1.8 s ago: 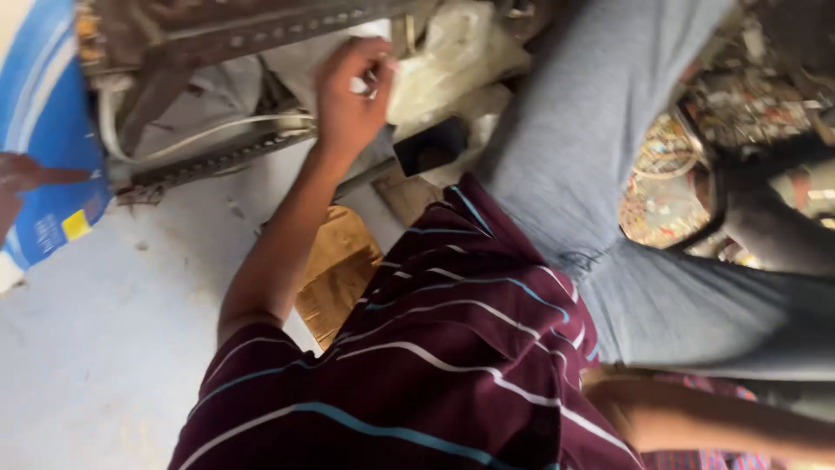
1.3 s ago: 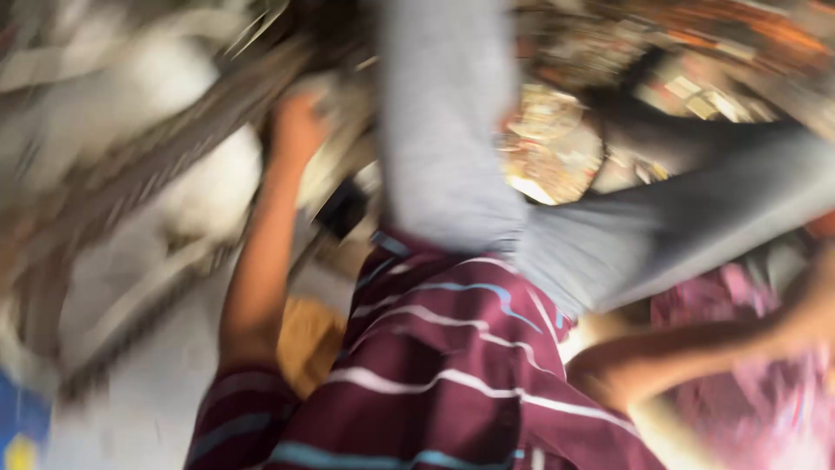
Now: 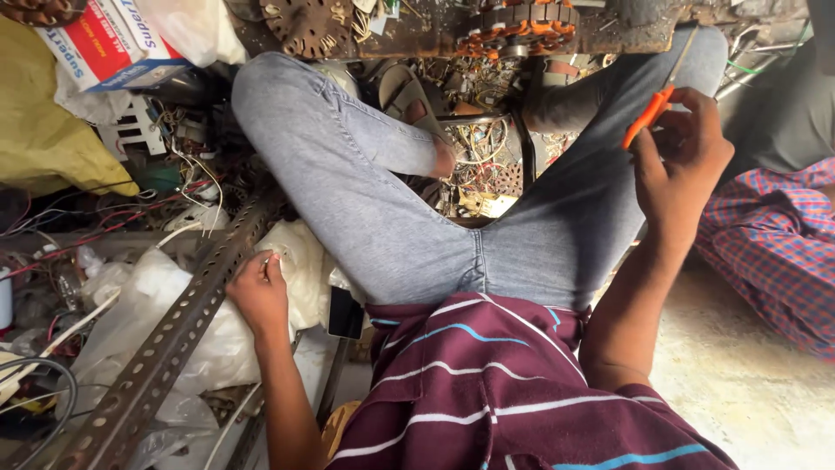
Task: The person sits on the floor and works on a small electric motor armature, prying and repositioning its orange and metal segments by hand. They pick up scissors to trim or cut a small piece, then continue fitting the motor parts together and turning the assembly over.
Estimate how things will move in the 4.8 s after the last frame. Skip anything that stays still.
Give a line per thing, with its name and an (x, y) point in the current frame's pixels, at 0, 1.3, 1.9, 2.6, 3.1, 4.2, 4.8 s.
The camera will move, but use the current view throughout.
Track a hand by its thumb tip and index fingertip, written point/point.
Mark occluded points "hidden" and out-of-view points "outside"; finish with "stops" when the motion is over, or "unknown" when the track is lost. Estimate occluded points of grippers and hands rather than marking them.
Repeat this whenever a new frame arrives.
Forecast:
orange-handled scissors: (659, 102) (551, 167) (531, 212) (538, 221) (546, 218) (530, 214) (538, 215)
small white insulation piece: (270, 261) (517, 179) (510, 172) (512, 181) stops
left hand: (274, 256)/(270, 252) (513, 178)/(512, 174) (505, 176)/(512, 175) (505, 184)/(507, 172) (502, 181)/(506, 171) (500, 182)/(505, 179) (501, 181)/(506, 184)
right hand: (642, 128)/(666, 101) (523, 186)/(548, 156) (527, 244)/(523, 201) (534, 247)/(532, 204) (529, 238)/(537, 194) (542, 242)/(530, 200) (557, 240)/(538, 205)

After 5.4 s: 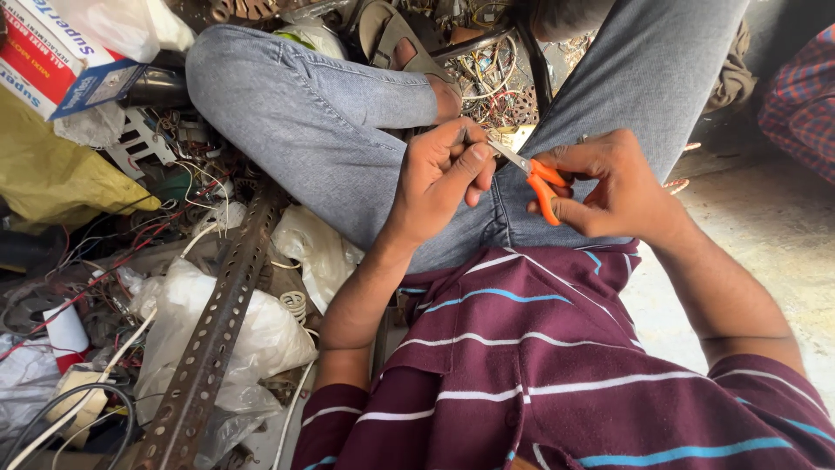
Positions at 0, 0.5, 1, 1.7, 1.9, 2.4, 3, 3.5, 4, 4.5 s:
orange-handled scissors: (534, 172) (526, 165) (530, 167) (700, 18) (602, 63) (531, 165) (526, 168) (531, 168) stops
left hand: (482, 144)/(485, 158) (490, 146)/(490, 156) (487, 142)/(490, 144) (490, 140)/(498, 134) (488, 142)/(496, 135) (488, 140)/(494, 134) (493, 149)/(490, 130) (490, 144)/(490, 131) (486, 139)/(496, 132) (492, 142)/(497, 142)
right hand: (546, 203)/(533, 177) (535, 193)/(528, 161) (523, 203)/(522, 163) (701, 48)/(739, 14) (592, 86)/(626, 55) (526, 195)/(531, 146) (525, 203)/(517, 152) (538, 199)/(525, 154) (547, 195)/(530, 156) (552, 196)/(532, 162)

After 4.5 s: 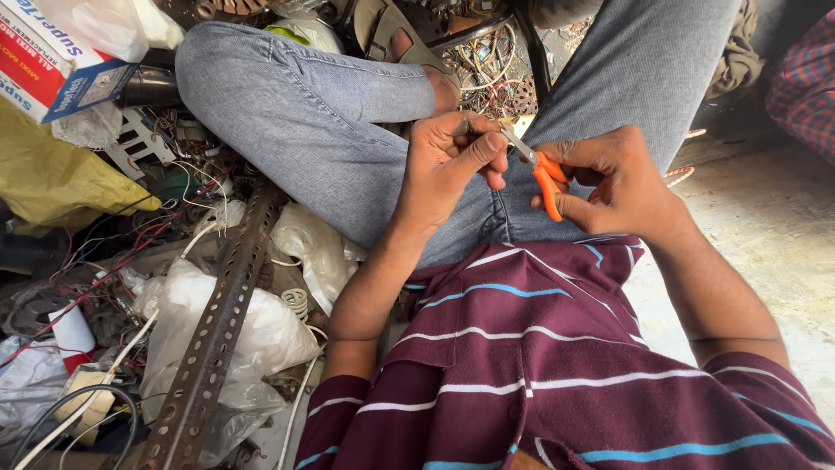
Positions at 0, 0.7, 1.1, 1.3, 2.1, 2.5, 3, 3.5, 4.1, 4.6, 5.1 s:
orange-handled scissors: (540, 167) outside outside outside stops
small white insulation piece: (502, 134) (490, 114) (486, 53) (500, 45) (464, 49) (480, 95) outside outside outside outside outside
left hand: (495, 137)/(500, 137) (482, 117)/(495, 105) (479, 61)/(488, 46) (494, 52)/(501, 43) (466, 55)/(462, 54) (476, 83)/(469, 90) outside outside outside outside outside
right hand: (557, 191)/(536, 156) outside outside outside outside (482, 100)/(495, 86) outside outside outside outside outside

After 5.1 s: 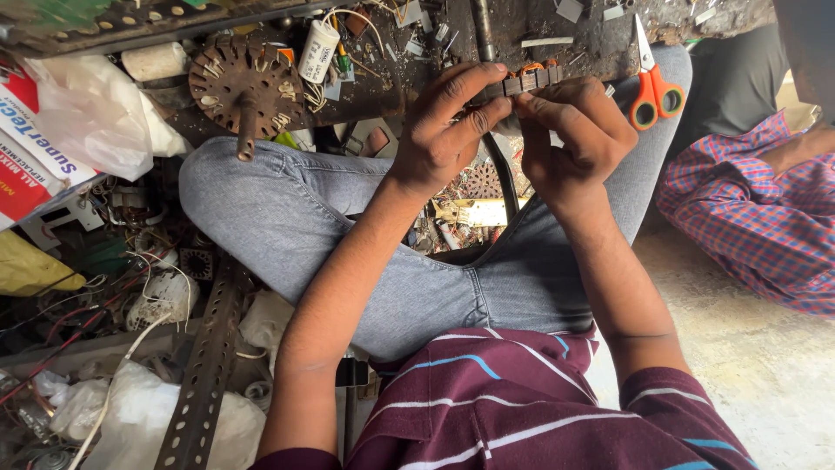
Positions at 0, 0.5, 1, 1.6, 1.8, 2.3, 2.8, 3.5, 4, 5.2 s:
motor armature with orange coils and shaft: (506, 86) (498, 106) (492, 119) (490, 108) (486, 104) (491, 98) (491, 104) (498, 98) (498, 98) (509, 94)
small white insulation piece: (514, 98) (511, 117) (508, 135) hidden hidden hidden hidden hidden hidden hidden
small white insulation piece: hidden hidden hidden hidden hidden hidden hidden (528, 188) hidden (536, 109)
left hand: (495, 109)/(511, 103) (505, 123)/(490, 74) (504, 137)/(468, 88) (508, 133)/(482, 78) (497, 122)/(464, 69) (497, 115)/(478, 72) (503, 124)/(486, 79) (534, 196)/(507, 170) (534, 176)/(513, 165) (506, 119)/(521, 111)
right hand: (523, 100)/(525, 100) (515, 119)/(539, 105) (512, 140)/(568, 110) (608, 64)/(622, 51) (633, 38)/(638, 30) (615, 34)/(616, 35) (614, 32)/(619, 36) (515, 182)/(536, 169) (512, 183)/(540, 174) (540, 111)/(554, 114)

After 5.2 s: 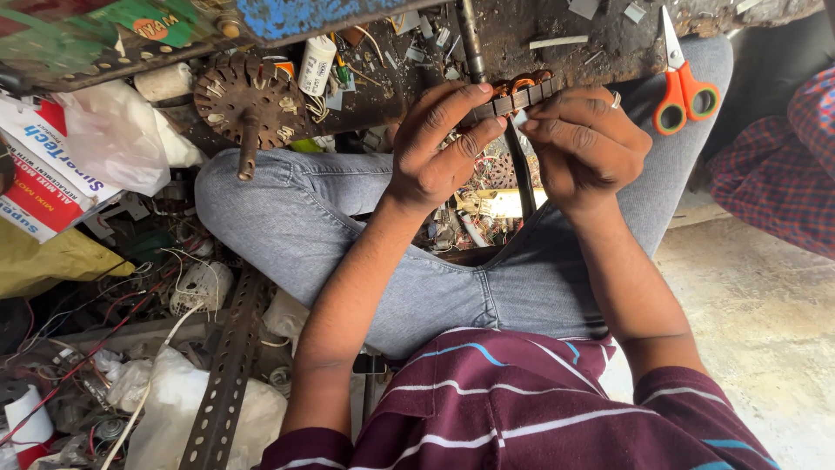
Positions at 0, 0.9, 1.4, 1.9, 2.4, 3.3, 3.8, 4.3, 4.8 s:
motor armature with orange coils and shaft: (496, 102) (494, 92) (492, 90) (470, 114) (475, 116) (477, 120) (474, 108) (477, 111) (489, 117)
small white insulation piece: (519, 119) (513, 104) (506, 106) (489, 125) (492, 131) hidden hidden hidden hidden
left hand: (495, 127)/(506, 121) (487, 114)/(505, 108) (484, 113)/(503, 110) (476, 131)/(438, 61) (489, 134)/(448, 78) (488, 136)/(439, 64) (481, 123)/(457, 87) (490, 134)/(466, 91) (492, 132)/(481, 97)
right hand: (524, 120)/(536, 125) (527, 115)/(524, 110) (519, 112)/(514, 108) (495, 124)/(509, 116) (503, 137)/(560, 99) (501, 140)/(534, 97) (604, 29)/(604, 32) (613, 20)/(620, 19) (540, 121)/(548, 128)

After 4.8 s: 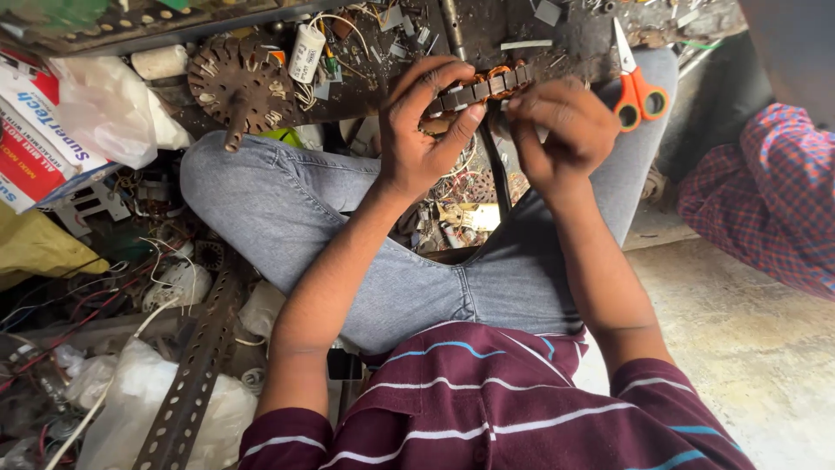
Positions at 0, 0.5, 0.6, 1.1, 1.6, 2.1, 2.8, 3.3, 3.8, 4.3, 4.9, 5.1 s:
motor armature with orange coils and shaft: (475, 91) (477, 87) (477, 87) (475, 85) (472, 85) (466, 83) (459, 88) (455, 85) (462, 98) stops
small white insulation piece: (506, 104) (496, 102) (495, 101) (487, 96) (485, 97) (479, 92) (473, 93) (464, 97) (473, 107) (477, 118) (475, 99) hidden
left hand: (477, 105)/(467, 70) (474, 103)/(473, 69) (475, 104)/(475, 71) (474, 101)/(474, 69) (472, 104)/(473, 72) (471, 102)/(470, 65) (467, 99)/(468, 64) (462, 103)/(463, 67) (466, 112)/(467, 81) (475, 120)/(460, 86) (473, 114)/(458, 86) (478, 122)/(464, 82)
right hand: (522, 98)/(529, 101) (502, 102)/(510, 101) (499, 103)/(507, 101) (491, 104)/(501, 99) (493, 103)/(504, 101) (490, 99)/(488, 93) (473, 95)/(480, 93) (477, 103)/(471, 95) (469, 109)/(493, 94) (482, 120)/(526, 98) (482, 108)/(528, 103) (508, 112)/(542, 93)

